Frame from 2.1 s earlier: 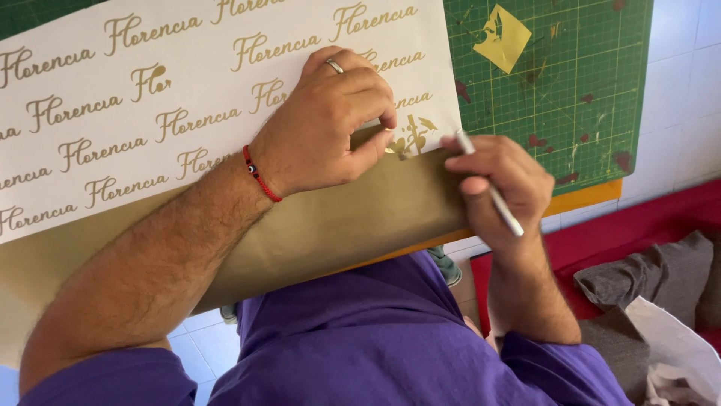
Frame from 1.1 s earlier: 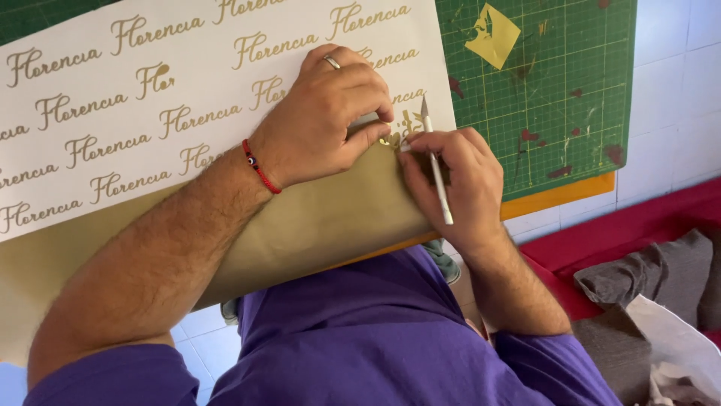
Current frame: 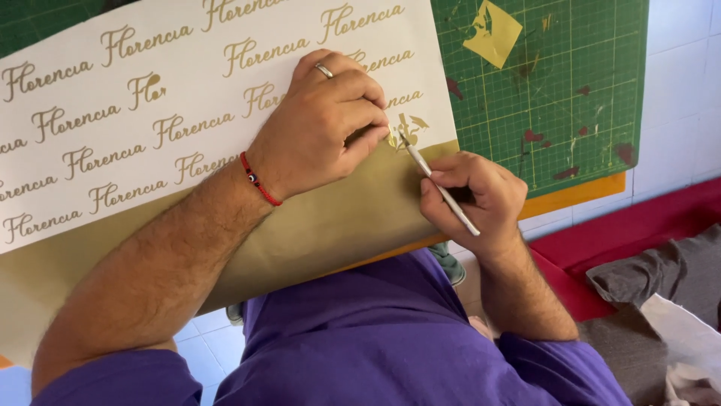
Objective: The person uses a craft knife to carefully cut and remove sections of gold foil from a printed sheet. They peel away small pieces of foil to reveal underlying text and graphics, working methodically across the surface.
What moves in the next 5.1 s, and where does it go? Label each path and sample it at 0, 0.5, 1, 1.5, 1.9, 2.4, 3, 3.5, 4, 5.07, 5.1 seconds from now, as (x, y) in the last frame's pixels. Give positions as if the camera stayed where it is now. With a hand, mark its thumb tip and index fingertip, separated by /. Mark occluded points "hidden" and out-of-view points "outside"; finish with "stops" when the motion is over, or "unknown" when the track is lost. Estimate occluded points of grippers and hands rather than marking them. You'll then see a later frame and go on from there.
silver craft knife: (438, 185) (439, 183) (440, 181) (442, 177) (442, 177) (459, 176) (465, 143) (447, 130) stops
left hand: (387, 119)/(378, 128) (391, 117)/(383, 128) (389, 118)/(386, 126) (389, 117)/(383, 128) (387, 122)/(382, 128) (382, 115)/(371, 128) (382, 120)/(376, 120) (381, 116)/(371, 128) (378, 118)/(370, 129) (369, 122)/(365, 135) (369, 122)/(365, 135)
right hand: (426, 180)/(441, 185) (427, 178)/(441, 187) (427, 176)/(441, 183) (430, 175)/(446, 180) (430, 173)/(444, 178) (438, 171)/(452, 170) (470, 133)/(432, 134) (444, 129)/(413, 130) (439, 131)/(411, 130) (446, 132)/(412, 129) (445, 132)/(412, 128)

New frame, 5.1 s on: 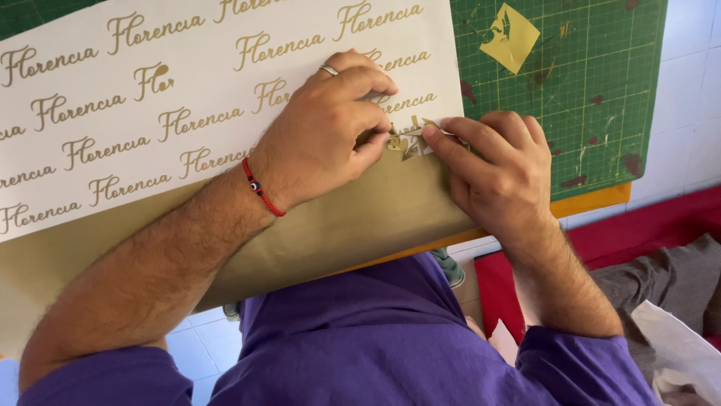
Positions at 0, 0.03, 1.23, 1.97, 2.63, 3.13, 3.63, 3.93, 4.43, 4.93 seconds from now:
left hand: (383, 124)/(379, 137) (384, 123)/(379, 137) (373, 126)/(367, 143) (370, 130)/(367, 145) (370, 132)/(367, 143) (370, 132)/(366, 146) (371, 133)/(365, 147) (370, 133)/(368, 144) (369, 133)/(366, 144) (367, 139)/(364, 145)
right hand: (460, 137)/(427, 132) (460, 136)/(427, 132) (447, 132)/(420, 132) (446, 134)/(418, 134) (442, 131)/(415, 131) (446, 134)/(417, 132) (445, 134)/(416, 132) (446, 136)/(419, 135) (444, 136)/(417, 135) (434, 143)/(439, 114)

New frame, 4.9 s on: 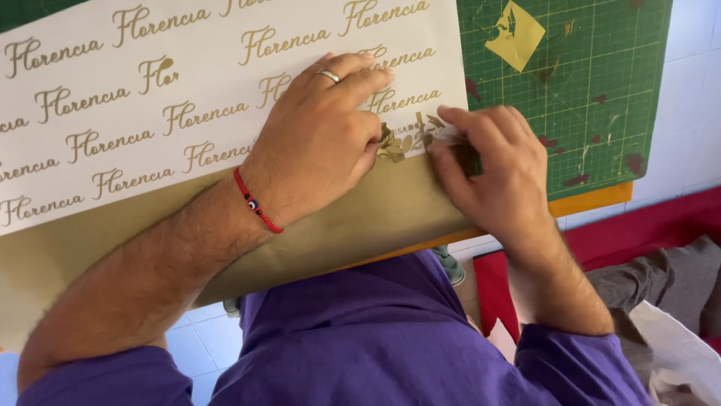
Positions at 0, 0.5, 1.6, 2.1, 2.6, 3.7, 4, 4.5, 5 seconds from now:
silver craft knife: (464, 141) (454, 113) (447, 112) (448, 111) (448, 111) (446, 111) (446, 111) (455, 127) (431, 189)
strip of gold foil: (390, 144) (388, 149) (375, 152) (373, 152) (370, 152) (367, 153) (365, 154) (368, 148) (372, 152)
left hand: (371, 136)/(368, 141) (368, 140)/(364, 131) (350, 170)/(360, 142) (349, 174)/(358, 147) (347, 177)/(354, 144) (345, 170)/(353, 144) (341, 169)/(348, 144) (357, 162)/(369, 144) (365, 161)/(352, 154)
right hand: (438, 140)/(444, 111) (403, 131)/(430, 129) (393, 131)/(428, 127) (393, 129)/(428, 126) (394, 131)/(431, 128) (391, 129)/(429, 122) (389, 128)/(428, 122) (438, 129)/(434, 113) (420, 187)/(418, 167)

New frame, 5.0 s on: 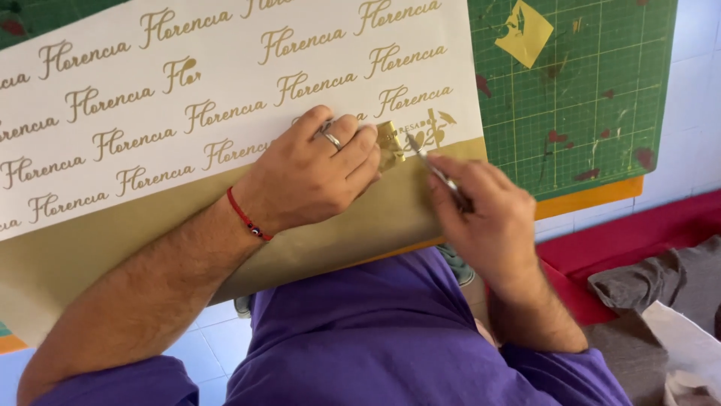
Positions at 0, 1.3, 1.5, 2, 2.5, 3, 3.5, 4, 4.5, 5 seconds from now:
silver craft knife: (445, 180) (434, 179) stops
left hand: (382, 152)/(368, 146) (375, 156)/(386, 140) (374, 155)/(386, 138) (375, 154)/(386, 140) (375, 153)/(383, 140) (375, 154)/(387, 138) (372, 155)/(385, 138) (374, 152)/(386, 137) (376, 151)/(384, 138) (376, 148)/(375, 143)
right hand: (434, 178)/(432, 159) (433, 180)/(420, 160) (437, 178)/(423, 159) (435, 179)/(423, 159) (437, 179)/(420, 157) (437, 177)/(421, 157) (435, 176)/(419, 155) (435, 175)/(421, 156) (432, 176)/(414, 154) (433, 176)/(413, 155)

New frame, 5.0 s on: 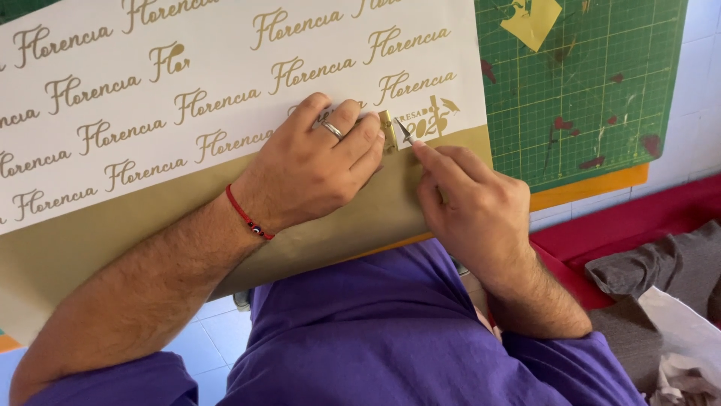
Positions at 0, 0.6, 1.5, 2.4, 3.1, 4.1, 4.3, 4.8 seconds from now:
silver craft knife: (434, 167) (432, 98) (433, 151) (448, 185) (429, 181) stops
left hand: (378, 138)/(376, 133) (376, 144)/(373, 134) (380, 131)/(353, 141) (382, 123)/(379, 129) (375, 127)/(380, 127) stops
right hand: (436, 166)/(415, 145) (402, 113)/(437, 118) (422, 149)/(429, 114) (433, 179)/(441, 176) (421, 173)/(427, 188) stops

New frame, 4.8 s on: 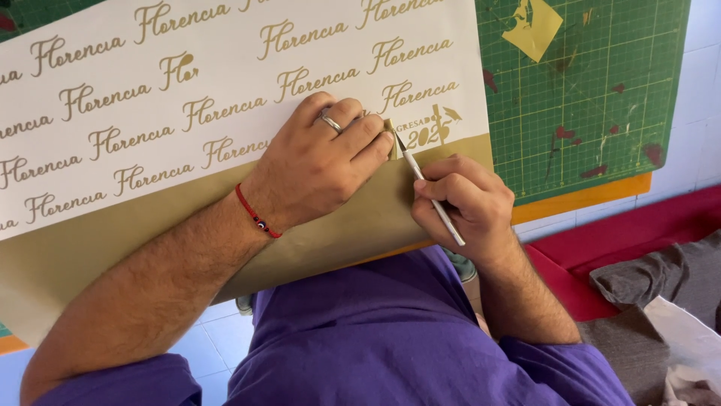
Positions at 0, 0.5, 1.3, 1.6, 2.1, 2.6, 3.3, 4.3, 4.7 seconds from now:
silver craft knife: (429, 188) (429, 188) (421, 186) (420, 188) (430, 190) (429, 193) (443, 190) (474, 112) (443, 70)
strip of gold foil: (390, 136) (390, 137) (388, 137) (382, 139) (376, 142) (366, 147) stops
left hand: (379, 137)/(382, 137) (380, 136)/(381, 137) (379, 137)/(382, 135) (381, 139)/(372, 140) (373, 143)/(360, 145) (356, 154)/(352, 155) (357, 153)/(364, 147) (358, 155)/(343, 149) (363, 163)/(337, 158)
right hand: (420, 182)/(426, 195) (420, 183)/(425, 194) (411, 180)/(418, 193) (410, 179)/(419, 193) (421, 182)/(425, 188) (411, 192)/(413, 185) (424, 178)/(430, 179) (439, 115)/(441, 119) (409, 77)/(415, 91)

